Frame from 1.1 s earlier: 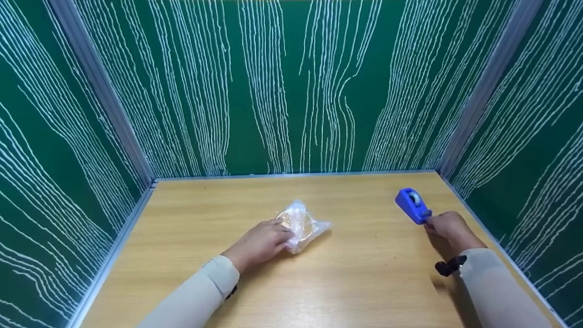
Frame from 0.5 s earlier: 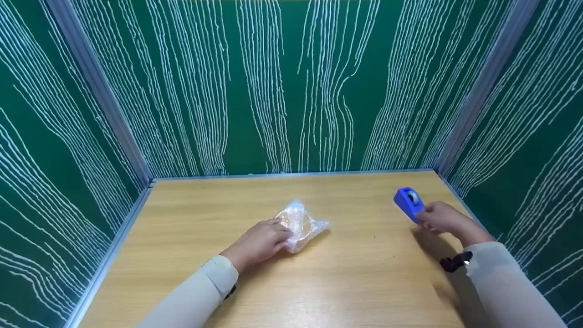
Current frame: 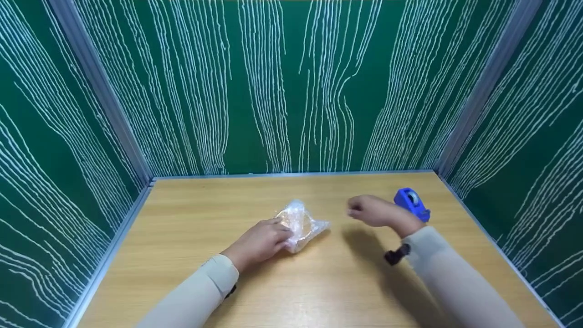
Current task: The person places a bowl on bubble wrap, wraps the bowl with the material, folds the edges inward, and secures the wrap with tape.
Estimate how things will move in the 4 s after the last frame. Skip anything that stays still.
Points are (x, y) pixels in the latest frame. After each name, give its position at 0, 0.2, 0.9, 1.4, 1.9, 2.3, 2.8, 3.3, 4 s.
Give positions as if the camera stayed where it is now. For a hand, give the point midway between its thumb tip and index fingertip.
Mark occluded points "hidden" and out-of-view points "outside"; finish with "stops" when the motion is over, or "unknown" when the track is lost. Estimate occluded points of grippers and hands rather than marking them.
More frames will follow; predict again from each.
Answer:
piece of clear tape: (347, 211) (324, 216) hidden hidden hidden hidden hidden hidden hidden
right hand: (363, 214) (340, 216) (309, 224) (311, 226) (315, 224) (317, 221) (321, 222) (320, 214) (319, 210)

